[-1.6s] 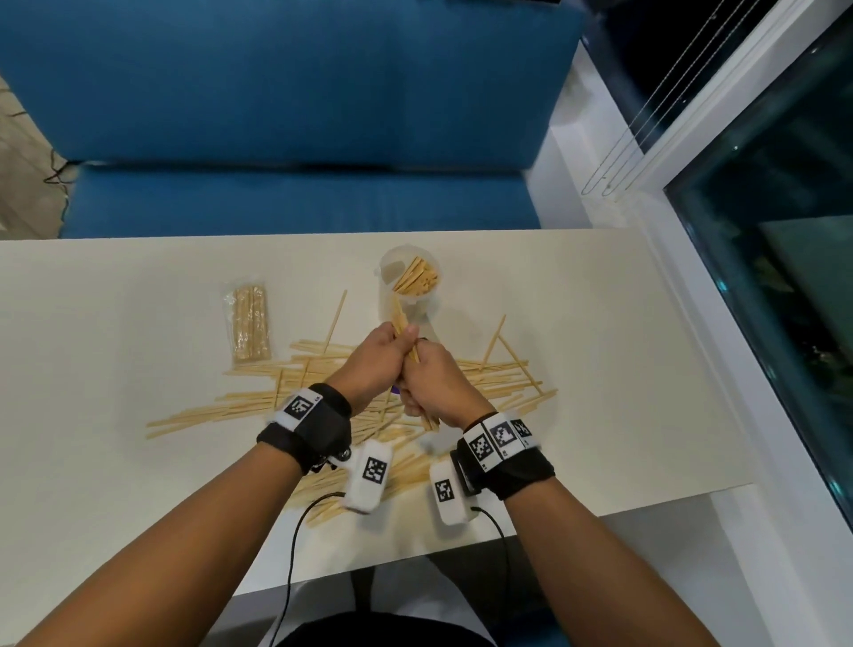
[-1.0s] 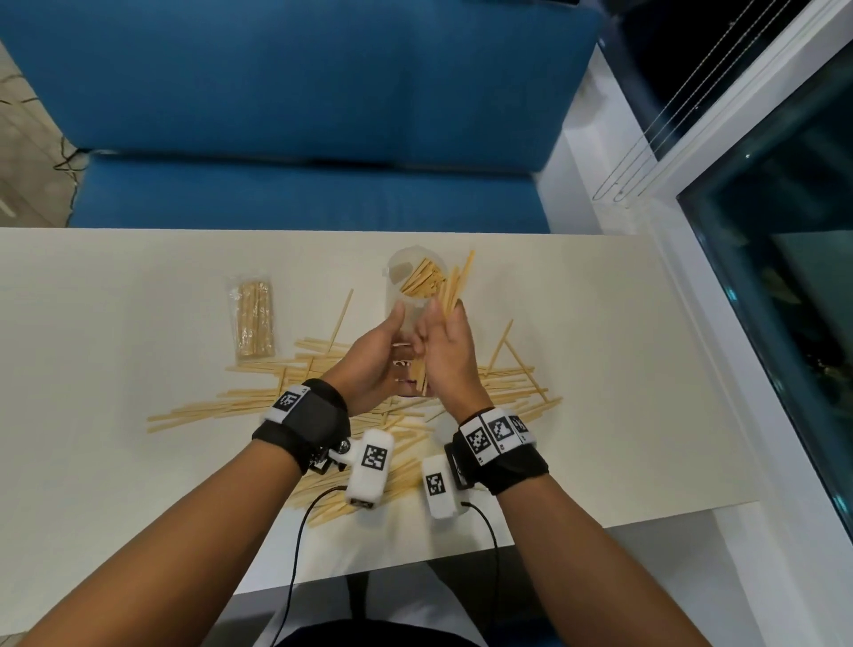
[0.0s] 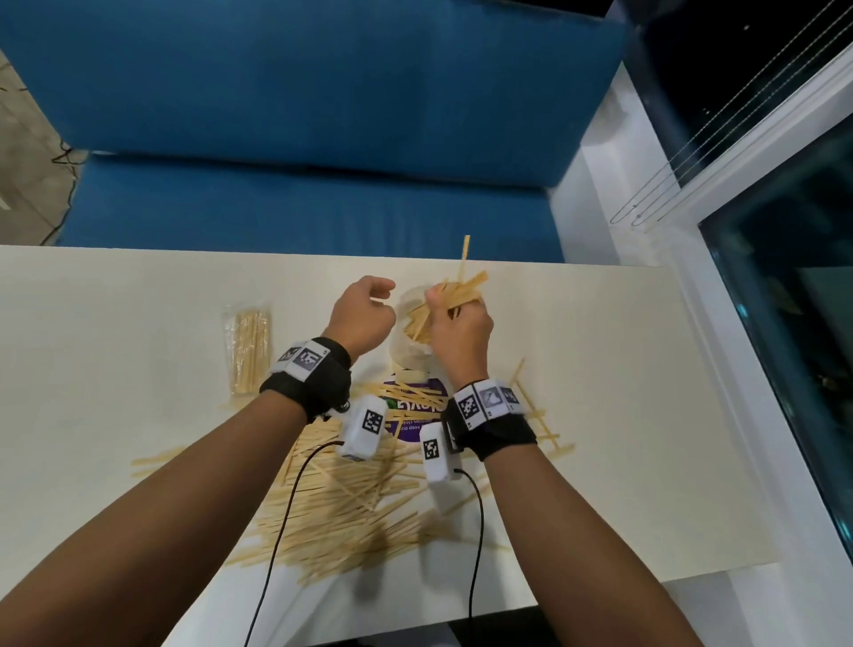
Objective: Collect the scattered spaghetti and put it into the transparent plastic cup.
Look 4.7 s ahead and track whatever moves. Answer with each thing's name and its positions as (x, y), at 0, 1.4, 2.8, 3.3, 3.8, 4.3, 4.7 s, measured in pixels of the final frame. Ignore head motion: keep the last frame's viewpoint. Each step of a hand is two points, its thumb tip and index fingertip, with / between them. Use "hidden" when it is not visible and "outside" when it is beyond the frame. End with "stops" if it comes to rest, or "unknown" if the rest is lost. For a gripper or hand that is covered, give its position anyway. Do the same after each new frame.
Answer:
bundle of spaghetti: (445, 302) (431, 314) hidden hidden hidden hidden hidden
left hand: (388, 308)/(393, 286) (391, 296)/(397, 262) (434, 350)/(415, 295) (433, 353)/(411, 296) (412, 412)/(408, 412) (456, 435)/(459, 413) (423, 444)/(428, 423)
right hand: (434, 288)/(440, 298) (467, 273)/(464, 274) (419, 316)/(421, 313) (421, 329)/(416, 311) (541, 434)/(532, 421) (512, 457)/(523, 438) (526, 417)/(524, 379)

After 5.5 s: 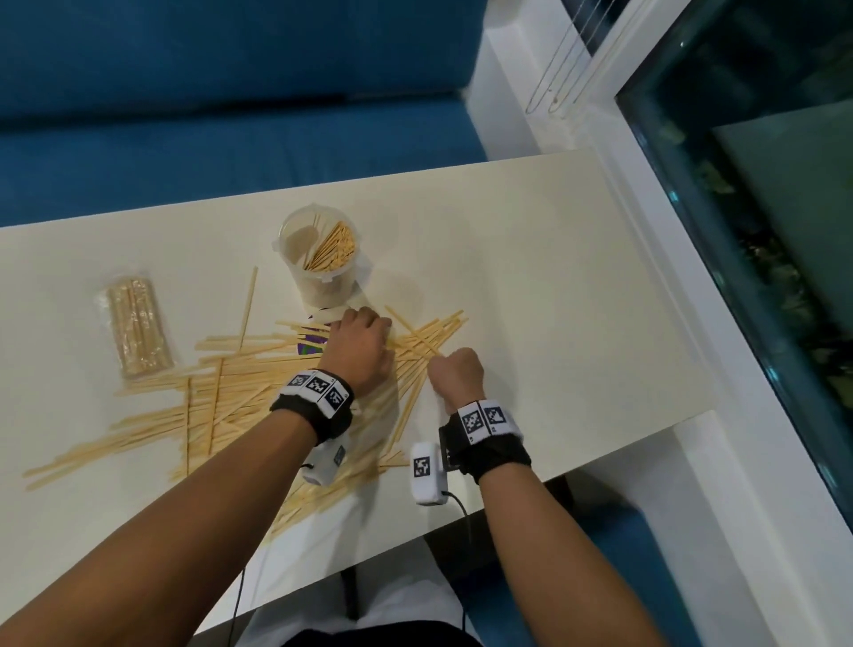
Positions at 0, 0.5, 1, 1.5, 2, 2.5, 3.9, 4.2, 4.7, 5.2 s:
bundle of spaghetti: (414, 348) (412, 347) (410, 341) (399, 339) (412, 342) (469, 324) (430, 297) (429, 293) (404, 301) (379, 304)
left hand: (391, 352)/(386, 327) (373, 337)/(369, 339) (374, 348)/(377, 344) (383, 349)/(388, 348) (365, 350)/(374, 346) (363, 337)/(374, 333) (407, 359)/(429, 370) (385, 335)/(405, 363) (379, 349)/(406, 342) (354, 333)/(383, 328)
right hand: (436, 366)/(438, 374) (444, 383)/(446, 385) (403, 353)/(415, 361) (388, 342)/(407, 347) (408, 351)/(426, 344) (471, 306)/(464, 305) (414, 268)/(404, 326) (408, 270)/(406, 334) (376, 280)/(371, 328) (366, 267)/(355, 322)

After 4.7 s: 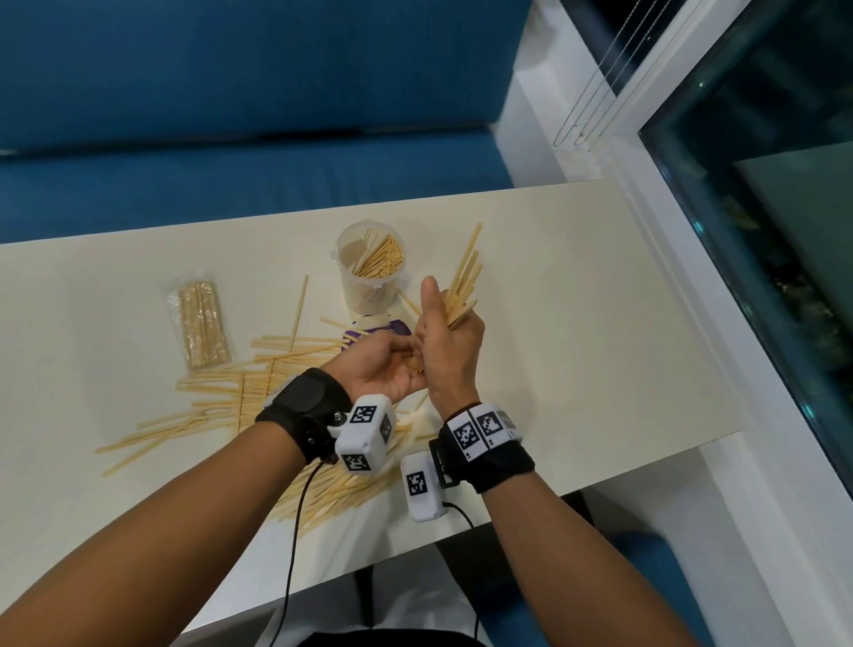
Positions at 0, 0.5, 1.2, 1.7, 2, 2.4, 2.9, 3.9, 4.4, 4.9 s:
bundle of spaghetti: (449, 304) (427, 306) (381, 218) (373, 236) (384, 248) (379, 254) hidden hidden hidden hidden
left hand: (422, 349)/(446, 345) (401, 333)/(427, 330) (373, 297)/(339, 218) (387, 283)/(358, 218) (389, 280)/(355, 221) (390, 282)/(355, 221) (390, 284)/(355, 222) (354, 333)/(338, 308) (358, 387)/(355, 395) (297, 408)/(297, 411)
right hand: (427, 284)/(422, 325) (419, 272)/(408, 319) (388, 193)/(373, 212) (368, 230)/(366, 237) (372, 243)/(391, 256) (375, 245)/(402, 218) (385, 259)/(383, 232) (462, 346)/(464, 350) (437, 379)/(441, 386) (381, 414)/(383, 415)

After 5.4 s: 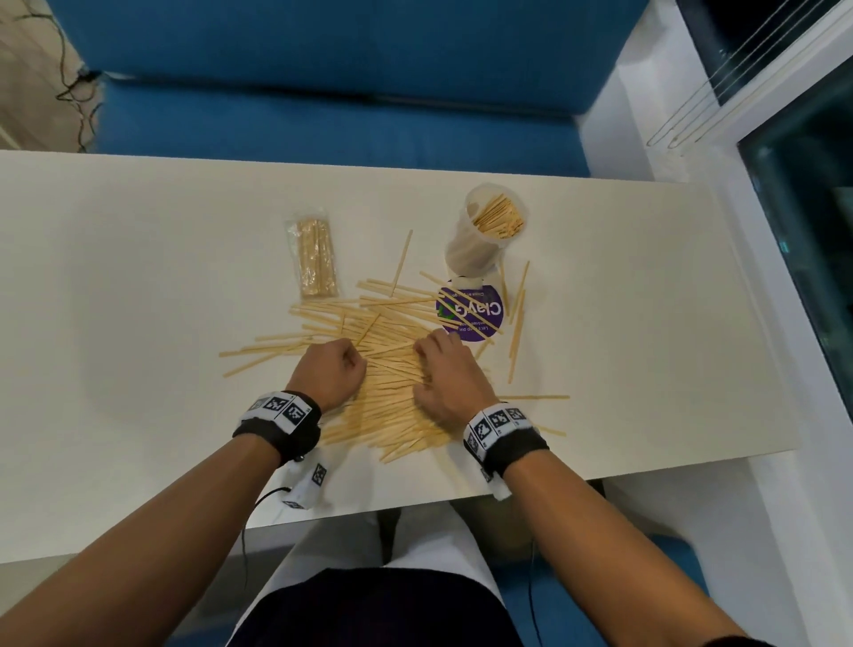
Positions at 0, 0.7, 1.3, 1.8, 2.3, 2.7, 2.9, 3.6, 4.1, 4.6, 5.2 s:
bundle of spaghetti: (392, 365) (387, 365) (450, 285) (491, 243) (484, 246) (481, 273) (476, 279) (480, 279) (480, 282) (476, 286) (474, 287)
left hand: (362, 359)/(358, 368) (354, 345)/(352, 354) (378, 313)/(391, 336) (455, 304)/(477, 314) (453, 313)/(469, 309) (442, 323)/(462, 318) (434, 323)/(460, 317) (452, 318)/(462, 309) (449, 327)/(458, 314) (454, 319)/(478, 315) (443, 330)/(461, 314)
right hand: (418, 387)/(418, 351) (426, 366)/(424, 360) (470, 320)/(455, 294) (477, 259)/(470, 252) (458, 263)/(485, 238) (462, 256)/(456, 285) (454, 258)/(444, 289) (450, 270)/(448, 277) (456, 269)/(452, 281) (461, 264)/(449, 291) (458, 262)/(481, 240)

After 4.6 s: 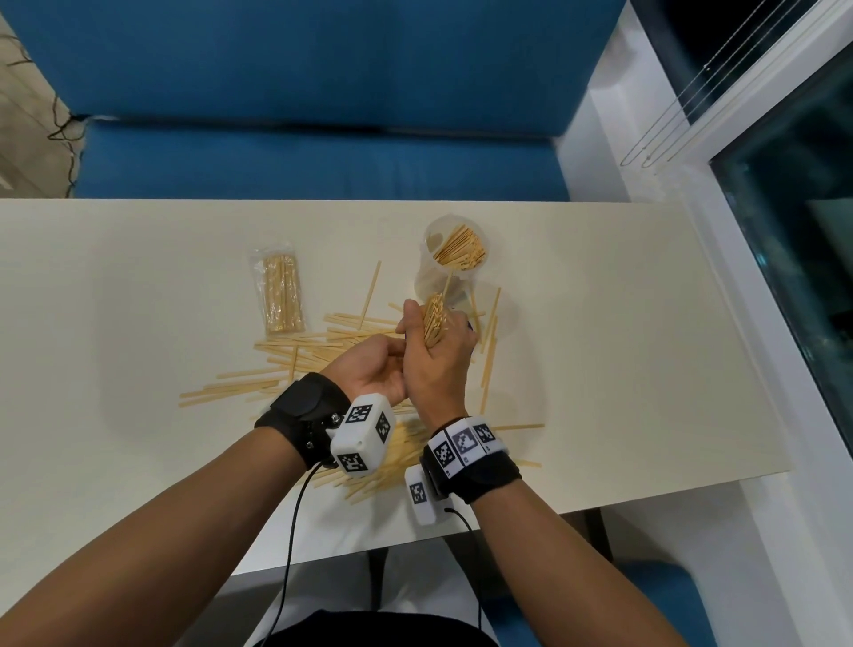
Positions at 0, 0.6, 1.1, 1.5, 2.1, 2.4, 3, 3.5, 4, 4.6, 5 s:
bundle of spaghetti: (433, 321) (431, 323) (441, 324) (437, 305) (463, 226) (480, 213) (446, 246) (456, 252) (451, 250) (459, 246) hidden
left hand: (414, 356)/(438, 351) (403, 366)/(423, 348) (414, 363)/(432, 347) (423, 312)/(436, 310) (438, 221)/(445, 235) (435, 211)/(440, 214) (461, 272)/(442, 213) (460, 274)/(440, 216) (461, 276)/(440, 217) (460, 279)/(432, 210) (417, 332)/(413, 327)
right hand: (413, 302)/(405, 328) (408, 301)/(432, 278) (447, 293)/(431, 295) (454, 262)/(448, 277) (486, 194)/(487, 197) (514, 190)/(514, 193) (446, 242)/(443, 242) (469, 241)/(462, 240) (467, 246)/(462, 240) (522, 239)/(508, 233) (509, 349)/(502, 355)

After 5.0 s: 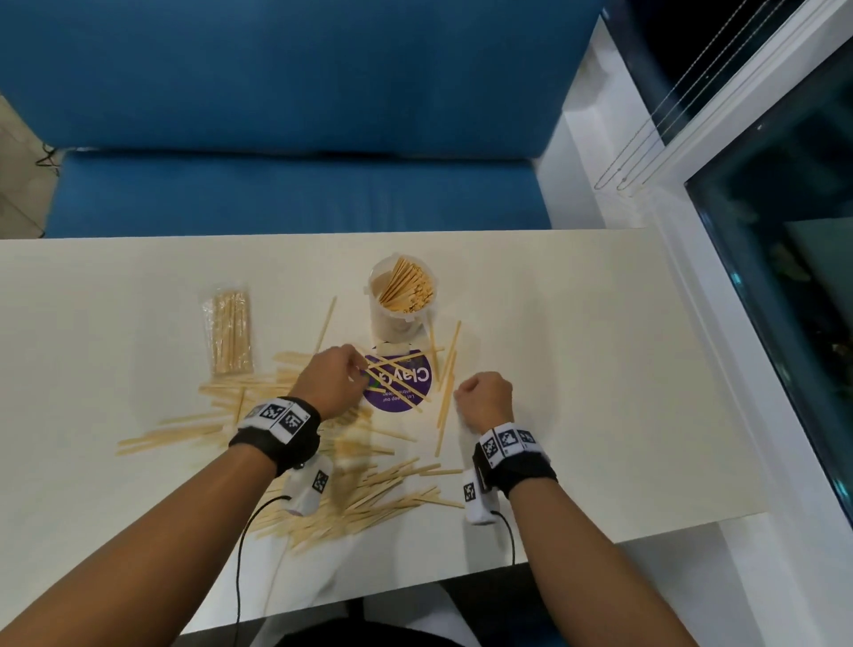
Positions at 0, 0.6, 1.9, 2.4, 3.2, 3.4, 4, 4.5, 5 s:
bundle of spaghetti: (373, 504) (373, 504) (373, 504) (386, 486) (379, 480) (380, 457) (377, 457) (394, 442) (417, 433)
left hand: (366, 374)/(362, 368) (338, 436)/(325, 392) (310, 471)/(304, 414) (318, 513)/(311, 440) (336, 505)/(335, 467) (334, 487)/(340, 471) (340, 478)/(353, 469) (346, 466)/(356, 456) (347, 455)/(356, 442)
right hand: (466, 388)/(461, 393) (433, 375)/(431, 353) (375, 442)/(363, 399) (435, 498)/(442, 488) (382, 518)/(378, 514) (370, 507)/(360, 503) (349, 462)/(371, 476) (367, 454)/(382, 466) (401, 449)/(418, 452)

